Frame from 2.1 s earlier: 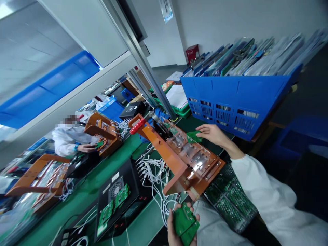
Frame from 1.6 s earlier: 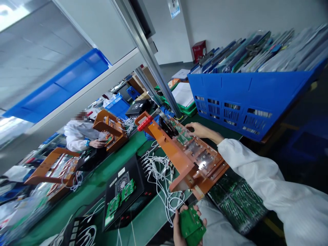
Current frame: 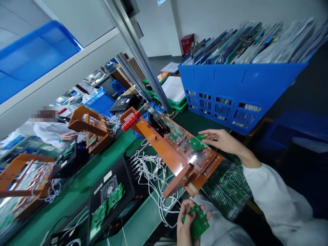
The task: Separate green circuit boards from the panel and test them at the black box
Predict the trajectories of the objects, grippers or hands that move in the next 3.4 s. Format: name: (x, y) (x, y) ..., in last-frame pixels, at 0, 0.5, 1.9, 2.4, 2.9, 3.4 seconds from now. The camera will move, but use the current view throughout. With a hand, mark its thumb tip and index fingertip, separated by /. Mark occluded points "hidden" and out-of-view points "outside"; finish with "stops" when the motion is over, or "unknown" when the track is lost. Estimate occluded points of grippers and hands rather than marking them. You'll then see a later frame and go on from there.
green circuit board: (197, 143) (186, 144) stops
green circuit board: (196, 222) (193, 226) (199, 155) (199, 156) (198, 157) (201, 160)
left hand: (193, 210)/(190, 204) (189, 212)/(187, 210) (186, 209)/(187, 203) (184, 212)/(186, 207) (182, 214)/(185, 208) (170, 211)/(173, 204)
right hand: (203, 141)/(199, 134) (188, 142)/(184, 136) (201, 153)/(195, 147) (202, 153)/(196, 149) (206, 152)/(196, 147) (227, 117)/(214, 110)

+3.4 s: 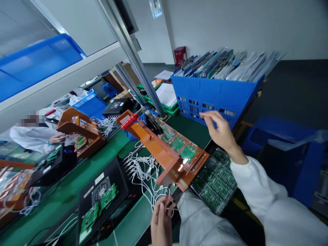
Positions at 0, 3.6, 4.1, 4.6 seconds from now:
left hand: (162, 203)/(165, 198) (129, 204)/(123, 193) (126, 201)/(124, 190) (122, 222)/(130, 214)

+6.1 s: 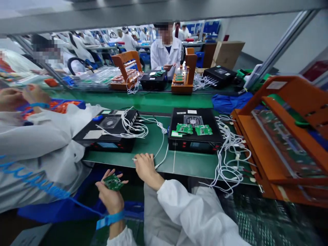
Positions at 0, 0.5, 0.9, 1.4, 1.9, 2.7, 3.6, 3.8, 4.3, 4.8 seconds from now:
small green circuit board: (113, 182) (143, 172) (146, 173) (147, 173) (147, 173) (145, 173) (145, 171) stops
white test cable with connector: (163, 156) (166, 161) stops
left hand: (99, 179)/(112, 167) (116, 178)/(141, 156) (119, 180)/(146, 157) (118, 182)/(148, 157) (120, 183)/(149, 157) (124, 183)/(146, 156) (133, 178)/(145, 154) (126, 178)/(147, 154) (129, 174)/(145, 156) (139, 176)/(143, 160)
right hand: (137, 161)/(136, 159) (147, 177)/(145, 176) (150, 177)/(148, 176) (150, 179)/(145, 177) (149, 180)/(144, 179) (149, 176)/(144, 174) (149, 174)/(146, 173) (150, 175)/(147, 172) (148, 179)/(146, 176) (153, 172)/(149, 168)

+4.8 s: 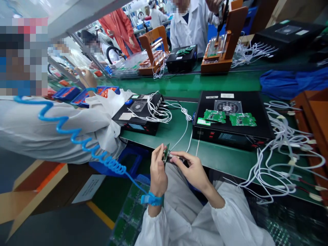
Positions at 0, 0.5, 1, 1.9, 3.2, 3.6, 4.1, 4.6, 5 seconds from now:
left hand: (159, 159)/(164, 145) (161, 164)/(165, 151) (164, 165)/(167, 153) (165, 164)/(169, 153) (165, 166)/(168, 155) (166, 167)/(169, 156) (166, 169)/(169, 156) (165, 168)/(168, 156) (163, 160)/(166, 150)
right hand: (173, 159)/(169, 154) (171, 161)/(167, 156) (171, 163)/(166, 157) (172, 162)/(167, 156) (170, 165)/(166, 158) (170, 165)/(166, 160) (170, 166)/(167, 163) (171, 165)/(167, 163) (166, 156)/(163, 155)

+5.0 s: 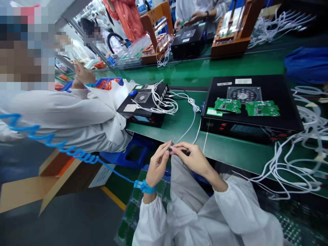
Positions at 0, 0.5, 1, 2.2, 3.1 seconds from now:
small green circuit board: (171, 148) (166, 140) (168, 139) (169, 138) (159, 128)
white test cable with connector: (195, 140) (197, 136) (197, 134) (198, 133) (190, 125)
left hand: (169, 153)/(173, 143) (164, 145)/(165, 138) (167, 144)/(169, 138) (167, 144)/(170, 137) (159, 134)/(158, 127)
right hand: (173, 149)/(170, 147) (174, 147)/(174, 147) (173, 138)/(170, 138) (171, 138)/(170, 139) (164, 125)/(163, 126)

